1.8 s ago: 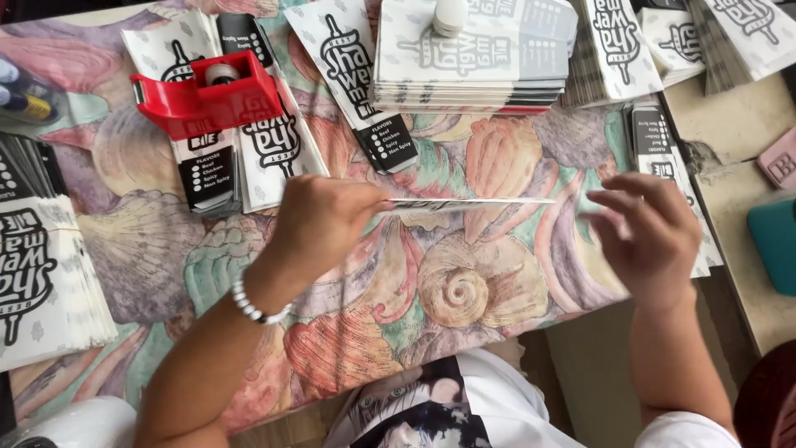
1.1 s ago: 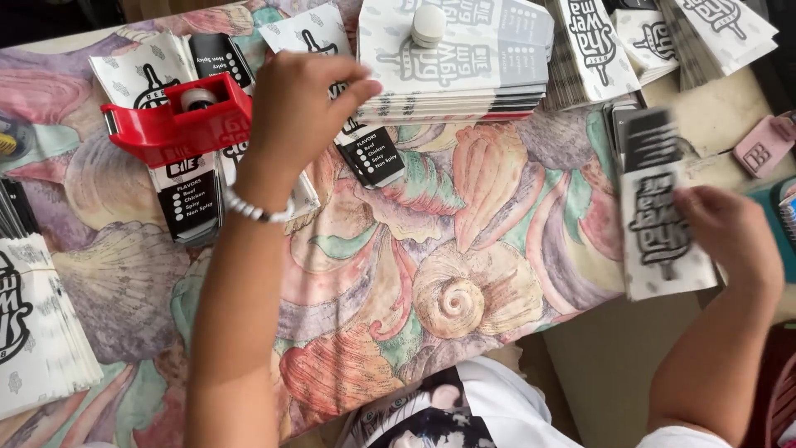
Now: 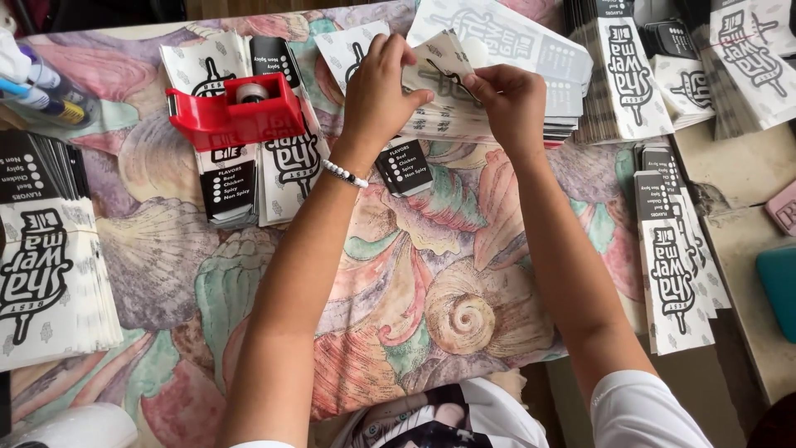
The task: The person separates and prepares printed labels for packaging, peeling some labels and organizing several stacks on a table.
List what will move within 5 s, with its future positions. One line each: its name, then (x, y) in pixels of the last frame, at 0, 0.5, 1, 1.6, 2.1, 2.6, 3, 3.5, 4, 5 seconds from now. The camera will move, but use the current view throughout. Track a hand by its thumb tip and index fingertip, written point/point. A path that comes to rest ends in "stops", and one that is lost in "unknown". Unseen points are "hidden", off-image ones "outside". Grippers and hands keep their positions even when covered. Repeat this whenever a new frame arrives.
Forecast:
printed shawarma paper wrapper sheet: (498, 60) (495, 46) (496, 46) (497, 48) (498, 46) (495, 48) (498, 60) (509, 45) (523, 24) (467, 227)
small white bottle: (470, 52) (470, 52) (470, 52) (470, 52) (470, 52) (470, 52) (468, 53) (506, 39) (482, 60) (482, 60)
left hand: (432, 94)/(408, 65) (433, 97)/(429, 97) (445, 94)/(426, 41) (432, 79)/(423, 65) (436, 76)/(426, 71) (425, 87)/(419, 46) (429, 85)/(429, 73) unknown
right hand: (464, 77)/(468, 80) (464, 75)/(471, 79) (470, 76)/(485, 78) (464, 82)/(470, 74) (449, 92)/(456, 87) (494, 52)/(488, 53) (459, 77)/(475, 45) (501, 53)/(523, 33) (502, 92)/(517, 72) (532, 228)/(542, 222)

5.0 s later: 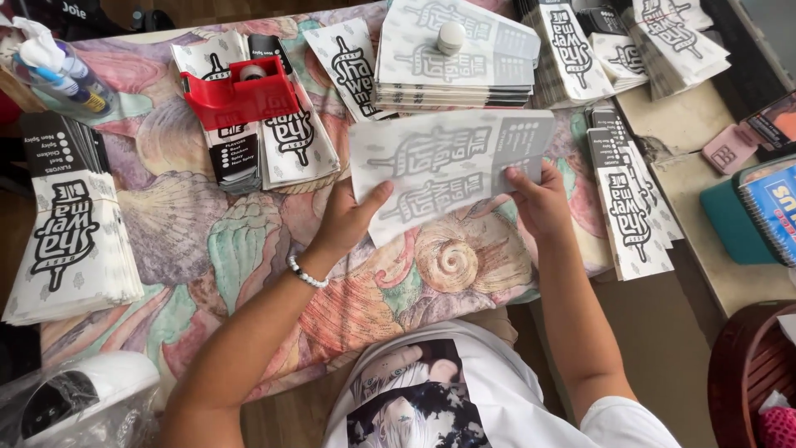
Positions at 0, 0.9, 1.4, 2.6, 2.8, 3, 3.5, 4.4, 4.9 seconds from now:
printed shawarma paper wrapper sheet: (448, 165) (445, 165) (430, 160) (441, 256) (436, 257) (434, 258) stops
left hand: (392, 180)/(396, 175) (380, 172)/(388, 169) (384, 172)/(389, 174) (371, 192)/(374, 185) (375, 201)/(378, 194) (374, 202)/(377, 196) (372, 202)/(374, 202) (368, 203)/(375, 209) (346, 189)/(347, 197)
right hand: (505, 168)/(513, 163) (490, 177)/(505, 155) (479, 149)/(498, 123) (428, 200)/(427, 198) (422, 200)/(423, 198) (420, 200)/(422, 200) (428, 202)/(429, 203) (428, 207)/(412, 207) (429, 205)/(404, 206)

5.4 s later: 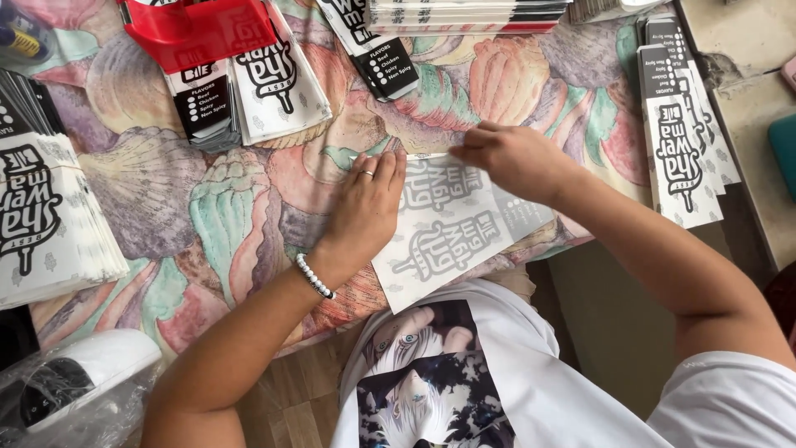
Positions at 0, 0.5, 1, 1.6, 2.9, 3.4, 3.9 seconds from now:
left hand: (391, 187)/(402, 152) (386, 187)/(402, 154) (389, 183)/(415, 160) (395, 185)/(418, 161) (386, 186)/(400, 159) (392, 183)/(407, 160) (398, 176)/(403, 165)
right hand: (469, 156)/(460, 159) (504, 162)/(484, 157) (510, 164)/(464, 156) (505, 162)/(463, 156) (468, 184)/(459, 170) (431, 184)/(419, 170) (509, 170)/(506, 158)

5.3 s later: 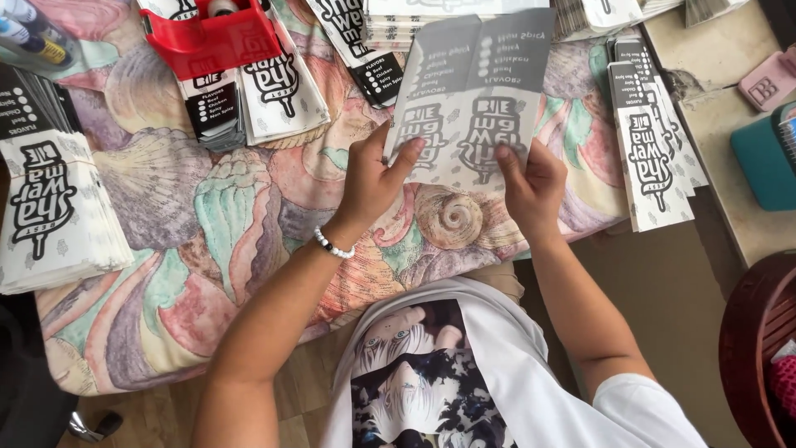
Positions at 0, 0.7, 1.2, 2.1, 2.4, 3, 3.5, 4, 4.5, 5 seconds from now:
printed shawarma paper wrapper sheet: (468, 106) (464, 152) (457, 149) (464, 170) stops
left hand: (419, 141)/(422, 136) (374, 151)/(372, 131) (368, 149)/(373, 145) (383, 200)/(388, 203) (384, 203)/(387, 201) (390, 204)/(391, 202) (389, 207)/(391, 204) (393, 208)/(393, 204) (395, 206)/(407, 200) (385, 204)/(416, 197)
right hand: (500, 147)/(498, 156) (481, 112)/(471, 104) (441, 211)/(436, 204) (433, 218)/(432, 209) (423, 198)/(422, 193) (427, 195)/(425, 194) (437, 197)/(431, 195) (453, 197)/(447, 194) (475, 197)/(470, 194) (504, 194)/(494, 191)

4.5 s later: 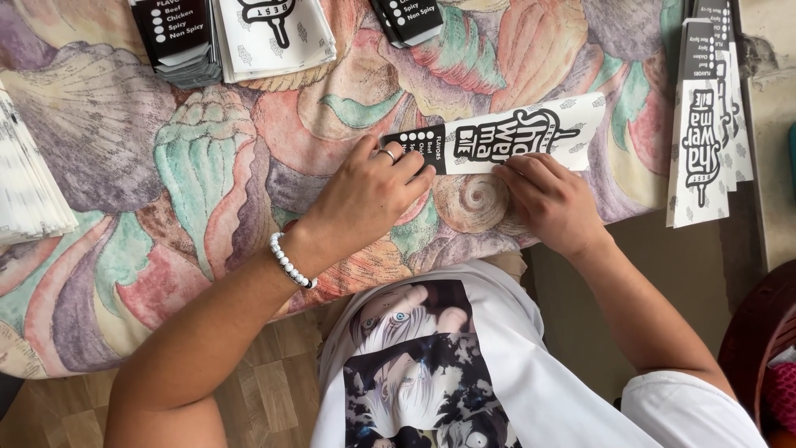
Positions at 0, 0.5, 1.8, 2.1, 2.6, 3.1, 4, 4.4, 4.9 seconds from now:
printed shawarma paper wrapper sheet: (491, 139) (490, 140) (512, 135) (494, 138) stops
left hand: (412, 181)/(427, 174) (398, 175)/(436, 170) (422, 175)/(431, 173) (420, 173)/(432, 169) (416, 187)/(467, 161) (408, 167)/(434, 161) (400, 176)/(424, 171) stops
right hand: (506, 177)/(500, 172) (537, 175)/(526, 169) (454, 140)/(446, 129) (494, 128)/(487, 118) (516, 164)/(512, 153) (552, 174)/(541, 169) (533, 176)/(520, 166) (535, 177)/(526, 168) (505, 182)/(497, 171)

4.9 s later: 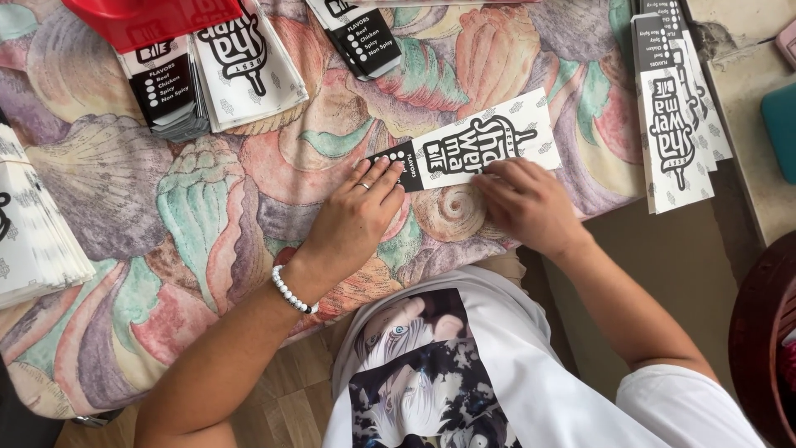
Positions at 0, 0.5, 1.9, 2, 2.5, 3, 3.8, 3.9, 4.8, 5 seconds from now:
printed shawarma paper wrapper sheet: (464, 147) (464, 148) (464, 148) (462, 148) (468, 147) (465, 148) (523, 158) (524, 171) (590, 180) (693, 97)
left hand: (393, 201)/(402, 193) (390, 198)/(399, 192) (378, 192)/(407, 189) (376, 193)/(411, 187) (382, 195)/(416, 191) (382, 194)/(404, 185) (459, 147)/(464, 153) (466, 161)/(486, 154) (481, 212)/(417, 183) (396, 0)/(373, 13)
right hand: (482, 190)/(474, 181) (507, 182)/(495, 175) (458, 148)/(451, 133) (503, 120)/(497, 111) (511, 193)/(499, 182) (556, 173)/(540, 168) (483, 171)/(502, 129) (492, 164)/(495, 156) (618, 145)/(608, 157) (721, 70)/(711, 84)

